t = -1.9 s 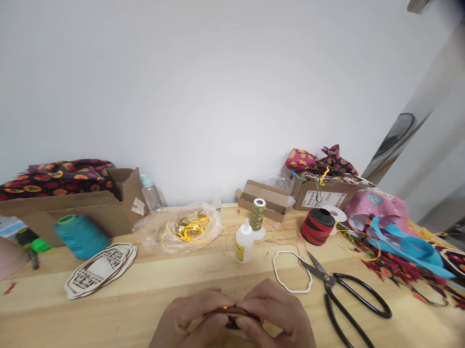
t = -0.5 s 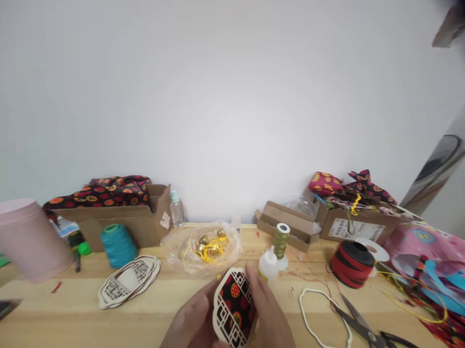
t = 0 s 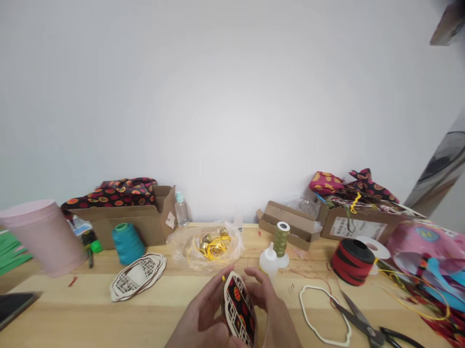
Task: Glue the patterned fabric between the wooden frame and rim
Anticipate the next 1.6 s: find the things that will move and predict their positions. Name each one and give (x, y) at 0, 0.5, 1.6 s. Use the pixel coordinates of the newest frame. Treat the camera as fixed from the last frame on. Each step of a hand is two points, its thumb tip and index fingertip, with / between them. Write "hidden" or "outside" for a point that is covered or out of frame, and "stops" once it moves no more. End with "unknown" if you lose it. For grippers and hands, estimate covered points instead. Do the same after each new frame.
wooden lattice frame with patterned fabric backing: (239, 310) (234, 305) (225, 289)
left hand: (225, 324)/(231, 270) (227, 299)/(225, 256) (211, 270)/(235, 279)
right hand: (232, 337)/(245, 270) outside/(246, 265) (240, 311)/(237, 298)

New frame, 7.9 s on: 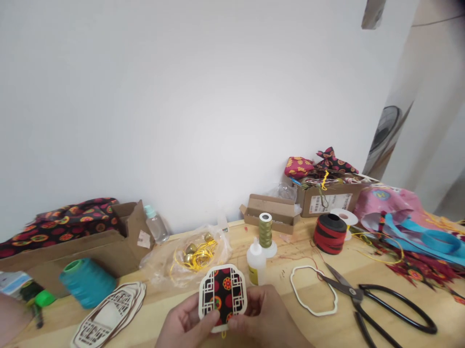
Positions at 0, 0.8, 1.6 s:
wooden lattice frame with patterned fabric backing: (223, 297) (225, 290) (199, 311)
right hand: (226, 325)/(224, 310) (229, 300)/(229, 301) (248, 303)/(237, 299)

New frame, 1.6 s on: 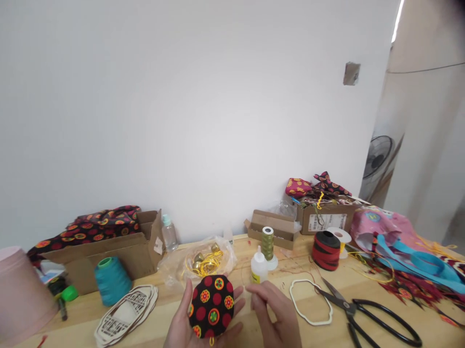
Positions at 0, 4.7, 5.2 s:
wooden lattice frame with patterned fabric backing: (211, 305) (237, 284) (219, 310)
right hand: (254, 296)/(245, 293) (242, 298)/(242, 295) (225, 318)/(228, 306)

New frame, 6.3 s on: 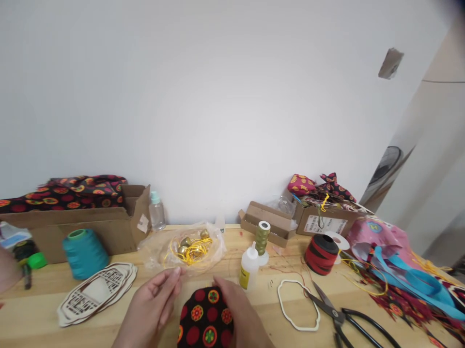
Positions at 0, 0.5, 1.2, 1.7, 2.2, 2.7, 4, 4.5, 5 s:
wooden lattice frame with patterned fabric backing: (206, 321) (207, 307) (213, 313) (214, 314) (215, 314) (213, 317) (215, 315) (222, 314) (223, 312)
left hand: (187, 270)/(185, 272) (205, 282)/(214, 283) (184, 273)/(192, 269) (183, 271)/(184, 274) (185, 273)/(185, 280) (178, 270)/(168, 303) (186, 276)/(184, 272) (174, 265)/(163, 298) (180, 271)/(172, 296)
right hand: outside/(211, 279) (229, 301)/(205, 292) (225, 300)/(216, 302) (228, 300)/(216, 297) (228, 297)/(216, 290) (225, 299)/(215, 304) (228, 296)/(217, 299) (232, 290)/(219, 290) (234, 287)/(222, 287)

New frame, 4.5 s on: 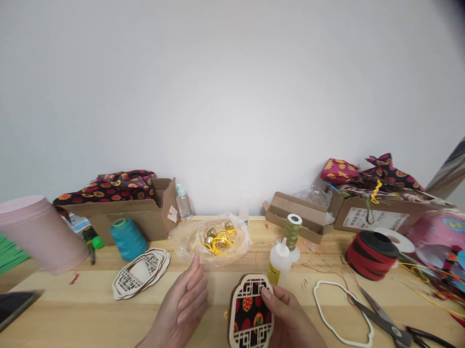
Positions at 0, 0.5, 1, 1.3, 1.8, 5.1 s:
wooden lattice frame with patterned fabric backing: (251, 312) (253, 309) (243, 312) (241, 315) (245, 312) (251, 306)
left hand: (200, 255)/(192, 286) (205, 263)/(200, 286) (225, 287)/(238, 282) (227, 291)/(234, 298) (219, 283)/(243, 289) (202, 264)/(207, 288)
right hand: (262, 288)/(247, 285) (263, 284)/(250, 282) (253, 307)/(241, 299) (249, 314)/(241, 306) (253, 318)/(243, 303) (262, 308)/(258, 302)

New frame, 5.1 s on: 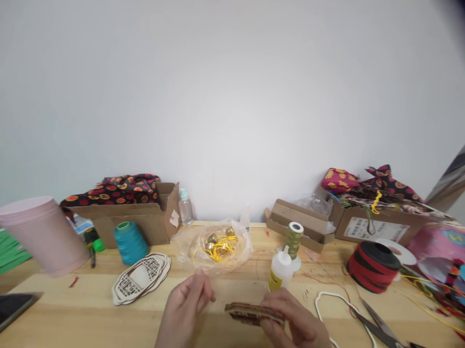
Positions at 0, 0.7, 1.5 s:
wooden lattice frame with patterned fabric backing: (254, 314) (248, 312) (247, 301)
left hand: (206, 270)/(210, 294) (223, 282)/(232, 271) (229, 288)/(227, 265)
right hand: (265, 316)/(261, 310) (258, 323)/(250, 311) (257, 316)/(247, 302)

